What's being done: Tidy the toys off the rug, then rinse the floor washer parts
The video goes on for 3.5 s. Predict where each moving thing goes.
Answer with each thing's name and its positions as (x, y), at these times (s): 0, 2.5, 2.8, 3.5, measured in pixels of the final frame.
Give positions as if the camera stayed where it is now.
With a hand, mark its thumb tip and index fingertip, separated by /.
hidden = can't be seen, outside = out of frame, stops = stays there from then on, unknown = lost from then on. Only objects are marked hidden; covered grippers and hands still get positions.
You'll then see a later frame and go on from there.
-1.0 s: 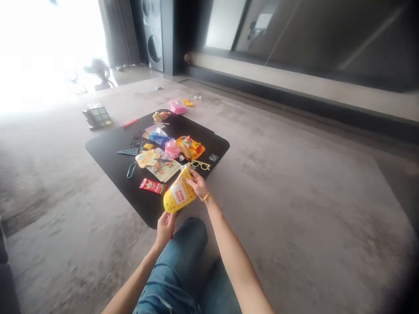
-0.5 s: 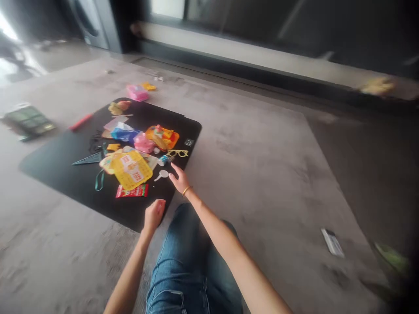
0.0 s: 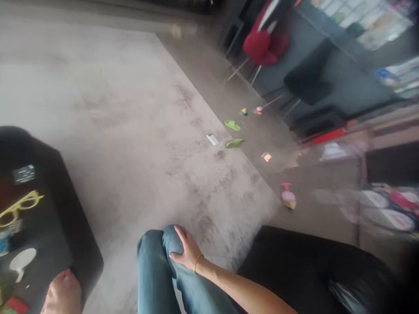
white remote control: (213, 140) (218, 126) (178, 134) (7, 166)
left hand: (71, 270)/(74, 273) (211, 108)/(211, 115) unknown
right hand: (171, 257)/(174, 228) (222, 127)/(220, 123) unknown

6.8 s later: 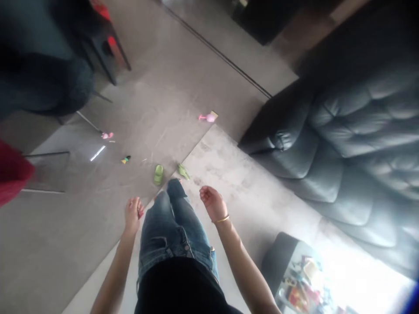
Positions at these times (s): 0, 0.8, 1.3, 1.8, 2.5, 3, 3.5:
small pink and purple trinket: hidden (182, 174) (196, 164) (221, 133) (227, 119) (233, 118) (233, 106)
right hand: (207, 187)/(205, 189) (266, 202)/(256, 194) (279, 187)/(269, 177) (287, 161)/(286, 157) (233, 168)/(225, 168) (220, 153)/(219, 152) (224, 118)/(226, 117)

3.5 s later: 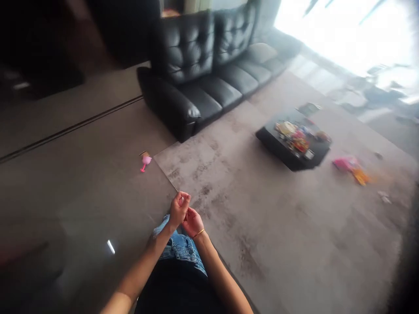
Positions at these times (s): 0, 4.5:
left hand: (188, 194)/(184, 197) outside
right hand: (183, 206)/(184, 207) outside

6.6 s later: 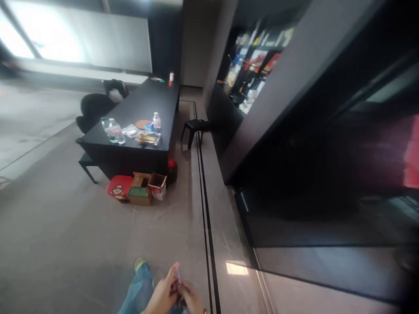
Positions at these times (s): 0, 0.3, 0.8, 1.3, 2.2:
small pink and purple trinket: (178, 281) (133, 220) (125, 184) hidden hidden
left hand: (178, 297)/(181, 268) (132, 228)/(136, 213) (123, 182)/(122, 180) (163, 163)/(168, 161) (199, 128)/(198, 130)
right hand: (176, 287)/(172, 296) (131, 221)/(132, 225) (136, 182)/(137, 183) unknown

